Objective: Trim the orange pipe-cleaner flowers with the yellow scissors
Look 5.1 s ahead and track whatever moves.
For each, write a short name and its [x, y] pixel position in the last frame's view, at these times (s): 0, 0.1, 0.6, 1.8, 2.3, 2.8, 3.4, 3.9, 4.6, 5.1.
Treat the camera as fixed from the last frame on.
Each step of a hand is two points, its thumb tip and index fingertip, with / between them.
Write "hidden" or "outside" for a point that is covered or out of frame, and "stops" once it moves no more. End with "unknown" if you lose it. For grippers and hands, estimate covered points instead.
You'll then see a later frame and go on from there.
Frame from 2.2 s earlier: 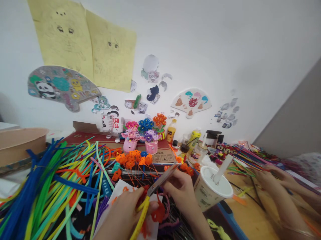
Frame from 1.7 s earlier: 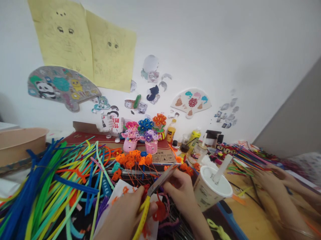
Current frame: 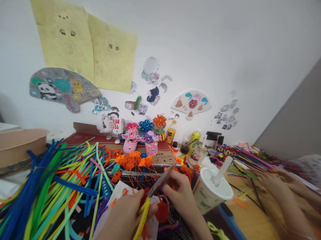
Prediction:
yellow and red handled scissors: [150, 193] [150, 194] [150, 193] [151, 192] [151, 192] [152, 192] [152, 192] [151, 192] [151, 192] [144, 182]
orange pipe-cleaner flower: [162, 213] [162, 213] [163, 210] [162, 213] [162, 213] [163, 211] [163, 209] [163, 210] [163, 209] [166, 207]
left hand: [153, 203]/[146, 214] [154, 204]/[147, 216] [153, 204]/[147, 217] [154, 200]/[151, 206] [154, 209]/[153, 198] [154, 206]/[152, 200] [153, 206]/[152, 194] unknown

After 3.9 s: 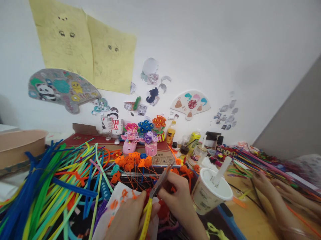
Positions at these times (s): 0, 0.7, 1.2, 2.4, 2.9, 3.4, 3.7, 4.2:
yellow and red handled scissors: [151, 193] [151, 193] [143, 183] [97, 203] [151, 176] [112, 175] [110, 177] [115, 176]
orange pipe-cleaner flower: [163, 211] [163, 210] [165, 208] [160, 207] [154, 217] [140, 189] [139, 191] [145, 191]
right hand: [162, 190]/[161, 194] [160, 189]/[161, 195] [162, 186]/[165, 191] [170, 176]/[171, 183] [161, 176]/[163, 185] [136, 199]/[142, 182] [134, 197]/[138, 187] [140, 195]/[139, 192]

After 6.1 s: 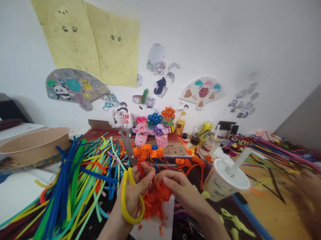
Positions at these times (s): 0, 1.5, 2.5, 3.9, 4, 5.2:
yellow and red handled scissors: [133, 162] [135, 167] [149, 181] stops
orange pipe-cleaner flower: [162, 192] [180, 163] [185, 157] [186, 157] [186, 157] [184, 159]
left hand: [156, 173]/[149, 172] [147, 167]/[141, 172] [145, 189]/[142, 186] [146, 193]/[142, 197] [144, 193]/[142, 196] [143, 197]/[143, 187]
right hand: [162, 179]/[157, 186] [180, 159]/[172, 155] [190, 158]/[182, 149] [191, 157]/[183, 150] [190, 157]/[183, 150] [188, 157]/[180, 152]

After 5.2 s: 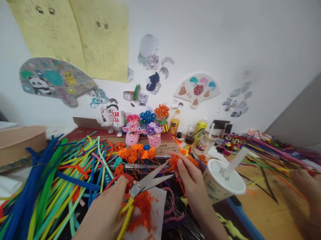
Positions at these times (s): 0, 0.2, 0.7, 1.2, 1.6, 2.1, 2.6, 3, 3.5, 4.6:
yellow and red handled scissors: [135, 190] [136, 191] [138, 193] [138, 193] [138, 194] [139, 192] [139, 193] [139, 194] stops
left hand: [128, 207]/[129, 194] [128, 209]/[129, 200] [129, 208]/[131, 201] [132, 207]/[131, 203] [131, 206]/[132, 204] [130, 206]/[133, 201] [130, 208]/[132, 202] [131, 210]/[134, 204] stops
right hand: [179, 160]/[171, 154] [177, 161]/[169, 155] [178, 161]/[170, 153] [179, 161]/[171, 153] [178, 161]/[170, 153] [177, 159]/[169, 156] [176, 160]/[168, 157] [177, 160]/[169, 162] [177, 160]/[169, 156] [180, 159]/[172, 156]

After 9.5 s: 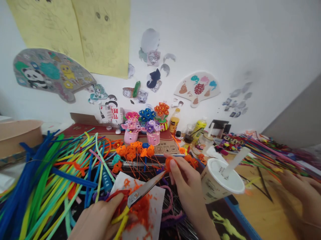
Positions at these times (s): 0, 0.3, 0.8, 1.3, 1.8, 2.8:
left hand: [121, 212]/[123, 213] [124, 213]/[126, 210] [126, 214]/[128, 211] [127, 212]/[128, 206] [128, 212]/[130, 208] [129, 213]/[128, 215]

